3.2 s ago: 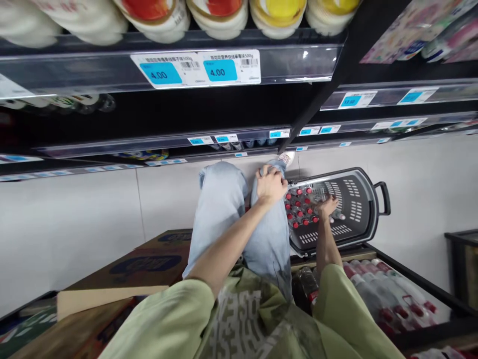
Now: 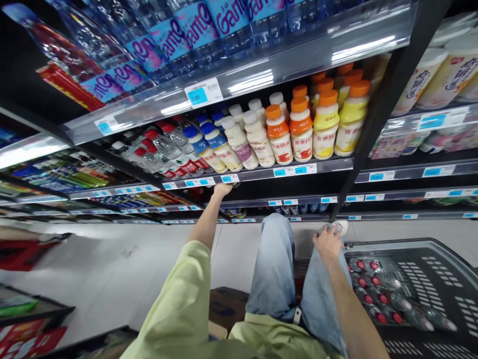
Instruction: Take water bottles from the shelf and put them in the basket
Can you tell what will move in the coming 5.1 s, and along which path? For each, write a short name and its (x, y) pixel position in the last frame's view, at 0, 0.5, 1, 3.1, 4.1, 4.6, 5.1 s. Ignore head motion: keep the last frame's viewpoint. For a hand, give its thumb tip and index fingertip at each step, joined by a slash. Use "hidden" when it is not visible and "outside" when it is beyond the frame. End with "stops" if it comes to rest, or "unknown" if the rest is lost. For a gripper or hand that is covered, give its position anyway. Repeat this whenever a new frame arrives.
right hand: (319, 233)/(324, 230) (313, 230)/(318, 231) (311, 231)/(316, 231) (290, 258)/(296, 245) unknown

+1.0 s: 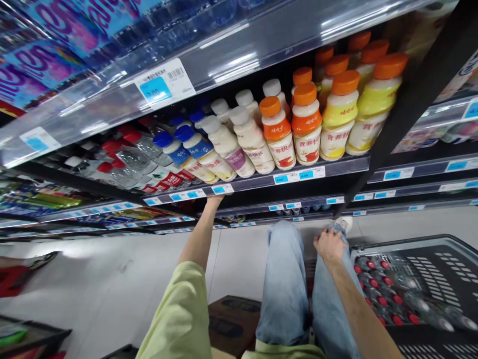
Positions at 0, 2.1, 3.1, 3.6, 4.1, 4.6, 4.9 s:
left hand: (238, 184)/(230, 173) (310, 228)/(303, 226) (311, 225)/(304, 222) (311, 224)/(304, 222) (312, 225)/(305, 221) (309, 222)/(303, 217) (309, 223)/(303, 217)
right hand: (319, 237)/(324, 236) (300, 273)/(305, 256) unknown

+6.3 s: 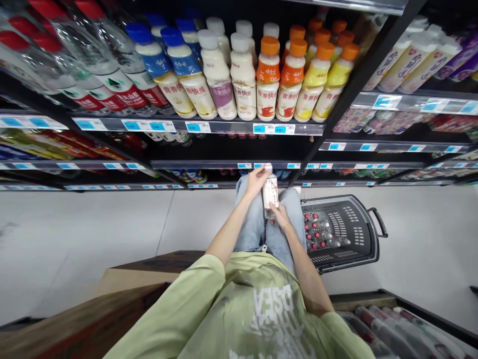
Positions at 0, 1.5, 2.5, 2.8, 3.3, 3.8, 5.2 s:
clear bottle with white and red branch-pattern label: (270, 193) (273, 192) (274, 195) (275, 197) (275, 197) (277, 191) (317, 231)
left hand: (272, 169)/(269, 166) (269, 170)/(266, 169) (273, 171)/(273, 173) (277, 175)/(275, 175) (276, 175)/(276, 175) (286, 195)/(276, 180) (291, 209)/(291, 210)
right hand: (266, 203)/(266, 200) (268, 209)/(268, 206) (281, 195)/(269, 204) (279, 196)/(265, 206) (275, 200)/(268, 206) (269, 206)/(277, 190) (338, 239)/(336, 250)

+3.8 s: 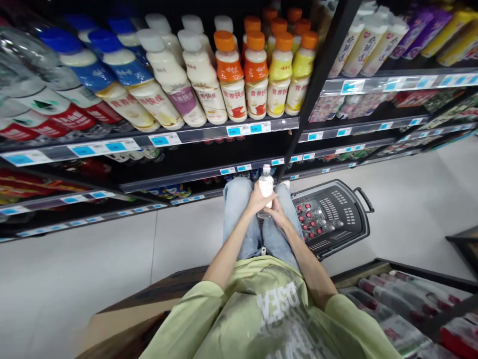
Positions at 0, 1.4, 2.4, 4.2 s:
clear bottle with white and red branch-pattern label: (265, 190) (311, 221) (333, 206) (323, 216)
left hand: (275, 193)/(263, 180) (283, 206)/(283, 207) (289, 190)/(289, 189) (283, 187)/(283, 188)
right hand: (260, 207)/(265, 189) (331, 225)/(332, 236) (346, 202)/(345, 208) (296, 211)/(291, 214)

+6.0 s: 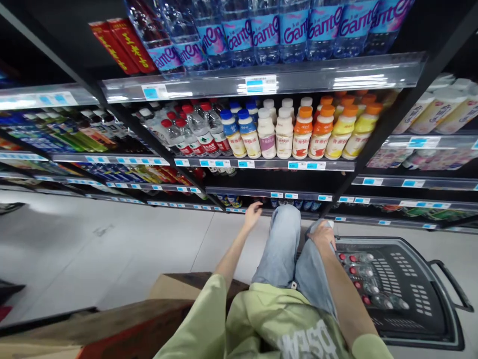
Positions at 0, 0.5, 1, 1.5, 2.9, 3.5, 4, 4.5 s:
clear bottle with white, blue and green label: hidden hidden hidden (237, 174) (320, 226) (312, 223) stops
left hand: (259, 210)/(263, 205) (228, 172)/(226, 168) unknown
right hand: (308, 232)/(327, 221) (309, 224)/(318, 221) (315, 221)/(313, 220) (318, 222)/(316, 219) (305, 244)/(311, 236) stops

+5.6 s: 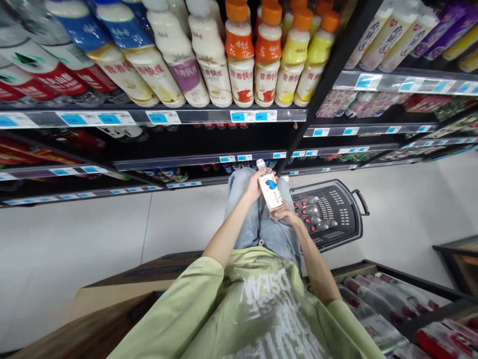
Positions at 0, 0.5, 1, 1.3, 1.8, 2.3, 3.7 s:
clear bottle with white, blue and green label: (270, 188) (269, 187) (269, 187) (269, 191) (274, 194) (272, 197) (272, 198)
left hand: (268, 168)/(269, 170) (266, 170)/(267, 171) (268, 168)/(268, 170) (267, 170)/(268, 172) (271, 174)/(270, 175) (277, 178)/(273, 179) (279, 175)/(274, 179)
right hand: (273, 214)/(270, 210) (267, 206)/(275, 193) (266, 209)/(272, 195) (272, 213)/(270, 203) (280, 202)/(273, 212) (265, 212)/(270, 200) (267, 210)/(271, 201)

